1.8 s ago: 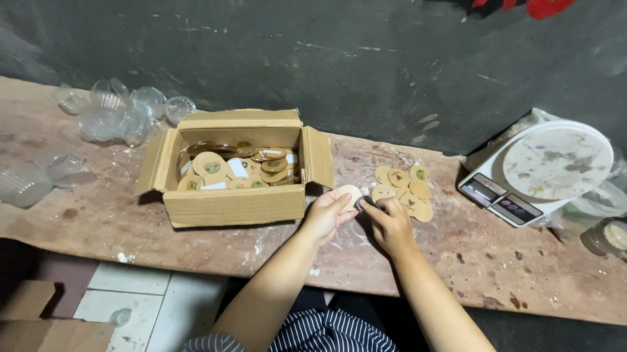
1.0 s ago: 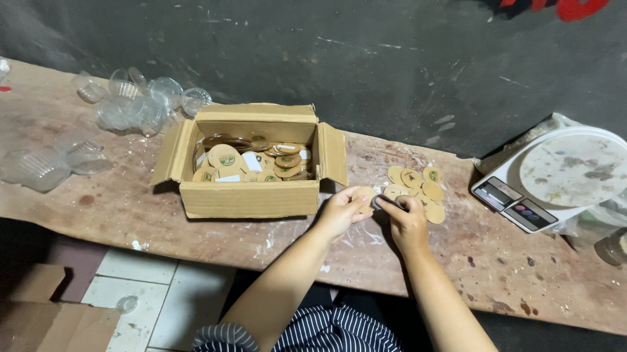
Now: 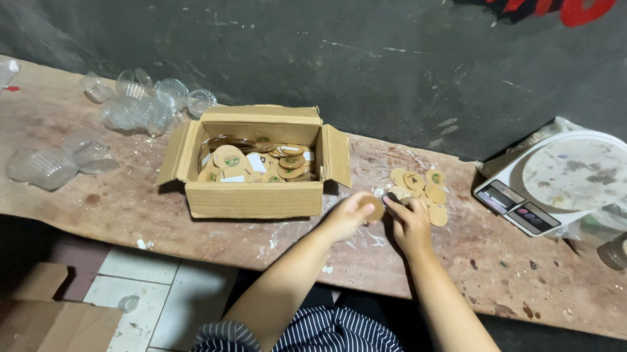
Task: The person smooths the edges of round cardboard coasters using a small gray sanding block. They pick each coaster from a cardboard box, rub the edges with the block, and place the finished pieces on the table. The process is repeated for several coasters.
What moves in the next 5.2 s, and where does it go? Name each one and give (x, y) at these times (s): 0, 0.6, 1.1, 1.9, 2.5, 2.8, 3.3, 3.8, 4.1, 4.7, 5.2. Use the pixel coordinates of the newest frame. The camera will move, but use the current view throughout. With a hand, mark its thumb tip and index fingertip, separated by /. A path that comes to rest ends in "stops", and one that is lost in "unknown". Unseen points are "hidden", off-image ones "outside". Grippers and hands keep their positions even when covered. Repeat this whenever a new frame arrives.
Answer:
left hand: (371, 207)/(374, 196) (374, 202)/(369, 190) (374, 200)/(371, 191) (381, 208)/(378, 199) (367, 196)/(365, 191) (375, 202)/(370, 194) (377, 208)/(374, 196) (380, 211)/(376, 203) (378, 209)/(376, 201) (375, 213)/(370, 220) (379, 223)/(371, 230)

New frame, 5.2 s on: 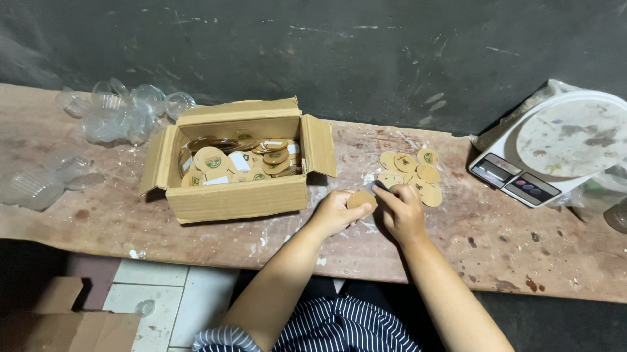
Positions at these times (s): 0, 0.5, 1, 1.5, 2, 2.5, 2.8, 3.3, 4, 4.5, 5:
small gray sanding block: (377, 187) (371, 192) (370, 192) (370, 191) (373, 190) (366, 195) (368, 194) (387, 181) (380, 185) (378, 187) (370, 196)
plain round cardboard coaster: (362, 203) (360, 202) (355, 204) (355, 205) (354, 204) (353, 193) (356, 194) (362, 198) (357, 192) (356, 190) (354, 188)
left hand: (368, 210)/(362, 218) (367, 205)/(363, 212) (364, 209)/(365, 209) (361, 212)/(365, 209) (361, 209)/(364, 205) (351, 190)/(357, 184) (357, 188)/(359, 183) (361, 189)/(366, 188) (356, 184)/(359, 181) (352, 182)/(357, 181) (351, 180)/(356, 179)

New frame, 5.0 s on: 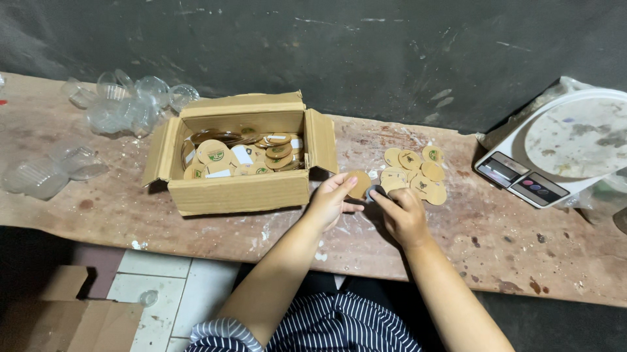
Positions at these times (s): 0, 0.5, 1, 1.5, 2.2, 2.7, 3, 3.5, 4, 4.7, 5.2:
small gray sanding block: (374, 194) (374, 190) (377, 191) (386, 188) (381, 191) (377, 195) (386, 187) (386, 187) (384, 187) (392, 181) (384, 181)
plain round cardboard coaster: (358, 185) (354, 194) (358, 192) (360, 191) (366, 199) (364, 202) (367, 205) (358, 189) (360, 190) (365, 189) (365, 192)
left hand: (355, 177)/(360, 176) (358, 186)/(361, 185) (364, 184)/(358, 179) (367, 188)/(363, 178) (373, 201)/(367, 182) (370, 203)/(359, 180) (374, 211)/(362, 184) (356, 185)/(361, 178) (365, 193)/(358, 174) (366, 191)/(363, 173) (365, 194)/(353, 162)
right hand: (387, 199)/(374, 195) (384, 197)/(373, 192) (387, 198)/(374, 193) (393, 195)/(381, 190) (393, 198)/(381, 195) (392, 197)/(379, 199) (396, 191)/(384, 191) (394, 191)/(384, 189) (394, 193)/(380, 190) (402, 188)/(390, 184) (392, 189)/(383, 184)

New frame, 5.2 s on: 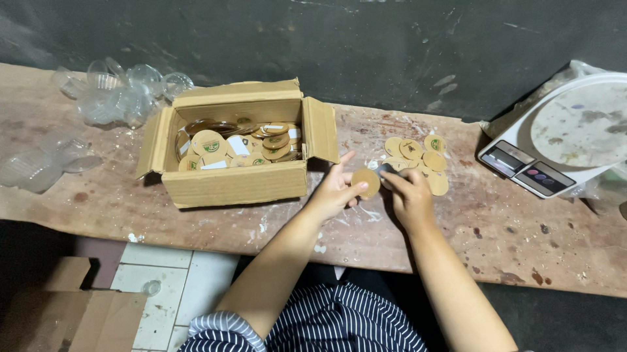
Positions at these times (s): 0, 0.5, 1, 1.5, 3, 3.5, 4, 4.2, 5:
small gray sanding block: (385, 171) (397, 169) (396, 170) (407, 163) (369, 183) (369, 184) (381, 173) (388, 169) (404, 154)
plain round cardboard coaster: (365, 183) (369, 186) (369, 171) (382, 191) (388, 178) stops
round cardboard coaster with green logo: hidden hidden hidden hidden hidden hidden hidden (273, 129) (353, 181)
left hand: (365, 184)/(353, 152) (371, 188)/(370, 168) (365, 182)/(362, 156) (371, 184)/(370, 167) (252, 155)/(254, 124) (273, 147)/(274, 142) (264, 129)/(264, 125) (277, 134)/(273, 127) (351, 183)/(365, 154)
right hand: (394, 179)/(384, 174) (406, 180)/(395, 173) (398, 181)/(393, 171) (406, 172)/(402, 163) (375, 193)/(369, 188) (377, 190)/(369, 185) (386, 183)/(380, 176) (390, 180)/(385, 172) (403, 163)/(400, 155)

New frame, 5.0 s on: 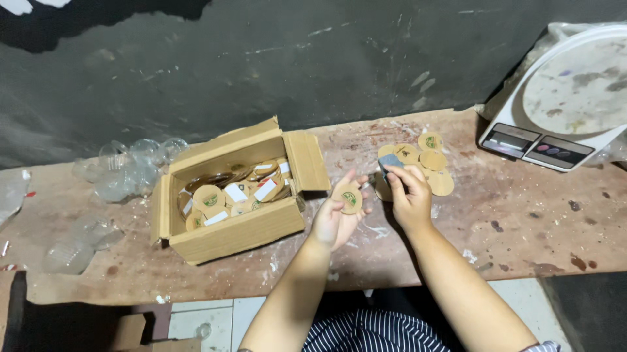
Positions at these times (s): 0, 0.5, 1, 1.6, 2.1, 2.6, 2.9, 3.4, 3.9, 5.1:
small gray sanding block: (390, 163) (395, 161) (394, 161) (396, 163) (373, 171) (361, 175) (366, 174) (365, 175) (374, 171) (368, 174)
left hand: (345, 204)/(354, 169) (346, 192)/(351, 169) (350, 197)/(356, 178) (347, 191)/(356, 182) (345, 187)/(354, 174) (343, 185)/(350, 174) (345, 186)/(352, 175) (346, 187)/(353, 176) (344, 184)/(354, 172) (340, 187)/(353, 174)
right hand: (392, 172)/(387, 164) (395, 167)/(390, 161) (394, 167)/(389, 161) (395, 168)/(391, 163) (365, 192)/(367, 170) (355, 202)/(356, 174) (358, 198)/(360, 172) (359, 198)/(359, 172) (369, 188)/(368, 167) (360, 194)/(361, 169)

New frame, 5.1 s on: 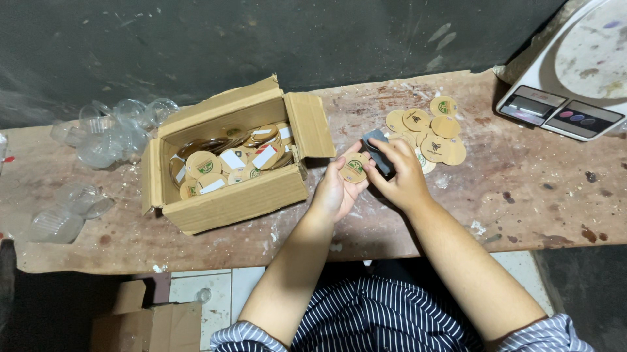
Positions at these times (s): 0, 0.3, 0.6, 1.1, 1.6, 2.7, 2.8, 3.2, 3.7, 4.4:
small gray sanding block: (375, 144) (375, 144) (375, 144) (376, 143) (354, 155) (355, 165) (355, 165) (360, 163) (356, 169) (348, 171)
round cardboard coaster with green logo: (354, 167) (354, 168) (354, 167) (353, 167) (352, 173) (348, 163) (348, 163) (349, 164) (346, 165) (340, 163)
left hand: (344, 158)/(357, 145) (344, 158)/(356, 144) (343, 159)/(356, 145) (343, 159)/(358, 146) (347, 157)/(355, 141) (340, 156)/(352, 139) (339, 156)/(350, 139) (339, 155)/(351, 141) (338, 156)/(349, 141) (333, 154)/(342, 141)
right hand: (366, 165)/(369, 139) (366, 165)/(369, 138) (365, 166)/(369, 138) (365, 166)/(368, 139) (353, 179)/(350, 155) (364, 174)/(357, 168) (364, 174)/(355, 170) (368, 171)/(360, 167) (365, 174)/(357, 171) (357, 179)/(354, 174)

